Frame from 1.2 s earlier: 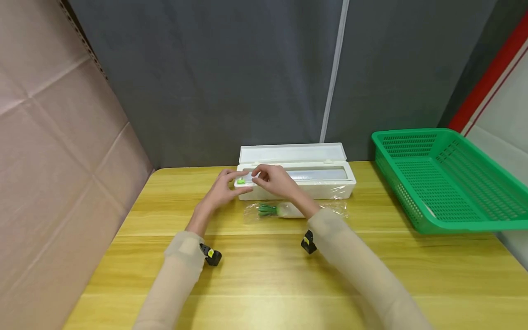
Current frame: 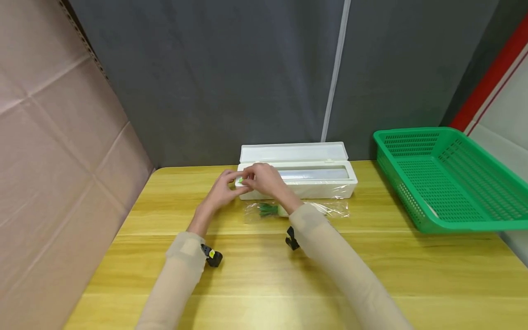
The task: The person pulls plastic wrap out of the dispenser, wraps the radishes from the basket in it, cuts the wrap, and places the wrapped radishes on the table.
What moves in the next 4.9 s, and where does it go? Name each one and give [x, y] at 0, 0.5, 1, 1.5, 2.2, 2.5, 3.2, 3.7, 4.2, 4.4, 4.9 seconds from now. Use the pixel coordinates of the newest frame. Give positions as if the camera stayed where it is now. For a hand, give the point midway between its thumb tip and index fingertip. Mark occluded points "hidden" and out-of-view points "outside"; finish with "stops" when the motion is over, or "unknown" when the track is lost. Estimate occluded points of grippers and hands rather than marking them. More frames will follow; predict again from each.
green cutter slider: [242, 181] [242, 181] [243, 180] [245, 179] [258, 180] [263, 180] [279, 180] [288, 180] [291, 180] [293, 180] [301, 179]
right hand: [241, 182] [242, 181] [244, 182] [246, 182] [259, 181] [263, 181] [280, 181] [290, 181] [293, 181] [295, 181] [304, 180]

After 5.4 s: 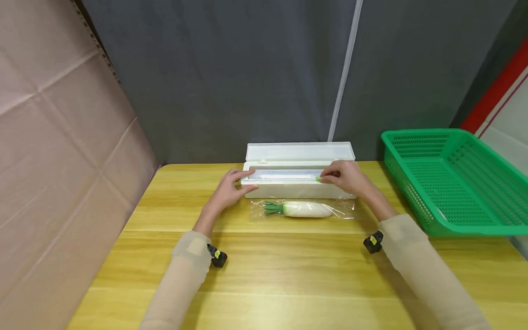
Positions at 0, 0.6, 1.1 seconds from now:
green cutter slider: [318, 179] [331, 179] [338, 179]
right hand: [321, 180] [334, 180] [341, 179]

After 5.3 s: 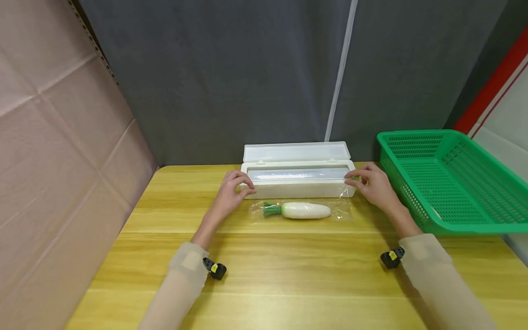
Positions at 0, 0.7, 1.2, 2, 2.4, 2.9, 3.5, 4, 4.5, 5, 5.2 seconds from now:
sheet of clear plastic wrap: [300, 202] [301, 203] [302, 204] [300, 210] stops
left hand: [253, 191] [252, 193] [252, 197] [253, 208] [253, 215] [253, 222] [256, 220] [259, 222] [262, 211] [269, 208] [269, 211]
right hand: [348, 180] [350, 182] [352, 183] [352, 200] [351, 209] [349, 215] [345, 217] [346, 217] [339, 208] [333, 213] [334, 215]

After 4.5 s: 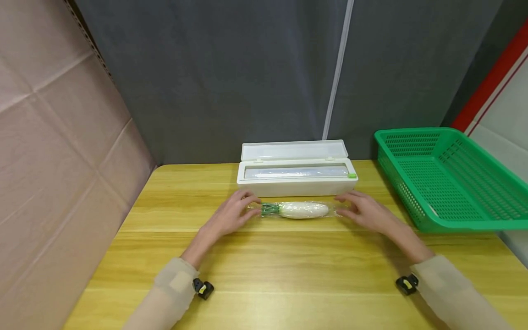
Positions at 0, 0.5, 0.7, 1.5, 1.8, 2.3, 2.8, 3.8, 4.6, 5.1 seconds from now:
white radish with green stem: [295, 210] [296, 210] [296, 210] [294, 211] [295, 206] [296, 201] [300, 197] [304, 195] [297, 190] [299, 189]
sheet of clear plastic wrap: [297, 210] [297, 210] [296, 210] [294, 211] [295, 206] [296, 201] [300, 197] [304, 195] [297, 190] [299, 189]
left hand: [260, 209] [268, 207] [267, 209] [262, 214] [261, 213] [260, 214] [259, 205] [260, 200] [245, 194] [254, 194]
right hand: [337, 207] [331, 211] [332, 213] [336, 211] [338, 206] [342, 195] [349, 194] [354, 193] [348, 191] [344, 186]

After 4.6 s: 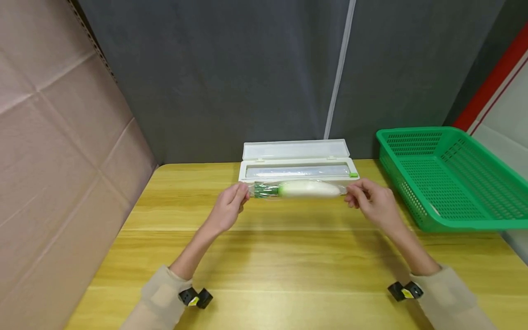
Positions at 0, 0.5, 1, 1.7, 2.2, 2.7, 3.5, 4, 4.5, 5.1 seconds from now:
white radish with green stem: [299, 189] [300, 188] [306, 191] [302, 181] [290, 179] [283, 179] [265, 171] [245, 170] [232, 172] [221, 175]
sheet of clear plastic wrap: [299, 189] [300, 188] [304, 191] [301, 180] [288, 179] [282, 178] [264, 170] [243, 168] [230, 170] [221, 173]
left hand: [247, 193] [255, 193] [259, 188] [261, 174] [286, 181] [282, 177] [262, 166] [243, 163] [231, 164] [221, 165]
right hand: [349, 191] [345, 185] [329, 200] [322, 197] [309, 199] [299, 201] [300, 194] [310, 193] [321, 186] [333, 178]

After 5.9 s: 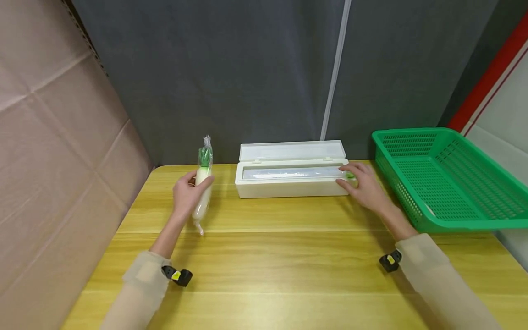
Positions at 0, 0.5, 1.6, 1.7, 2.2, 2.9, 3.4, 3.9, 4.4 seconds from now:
white radish with green stem: [203, 184] [189, 188] [174, 192] stops
sheet of clear plastic wrap: [203, 184] [189, 188] [174, 192] [174, 192] [172, 192] [172, 192] [170, 196] stops
left hand: [206, 176] [192, 179] [176, 189] [176, 188] [170, 186] [180, 180] [216, 176] [242, 176] [250, 176]

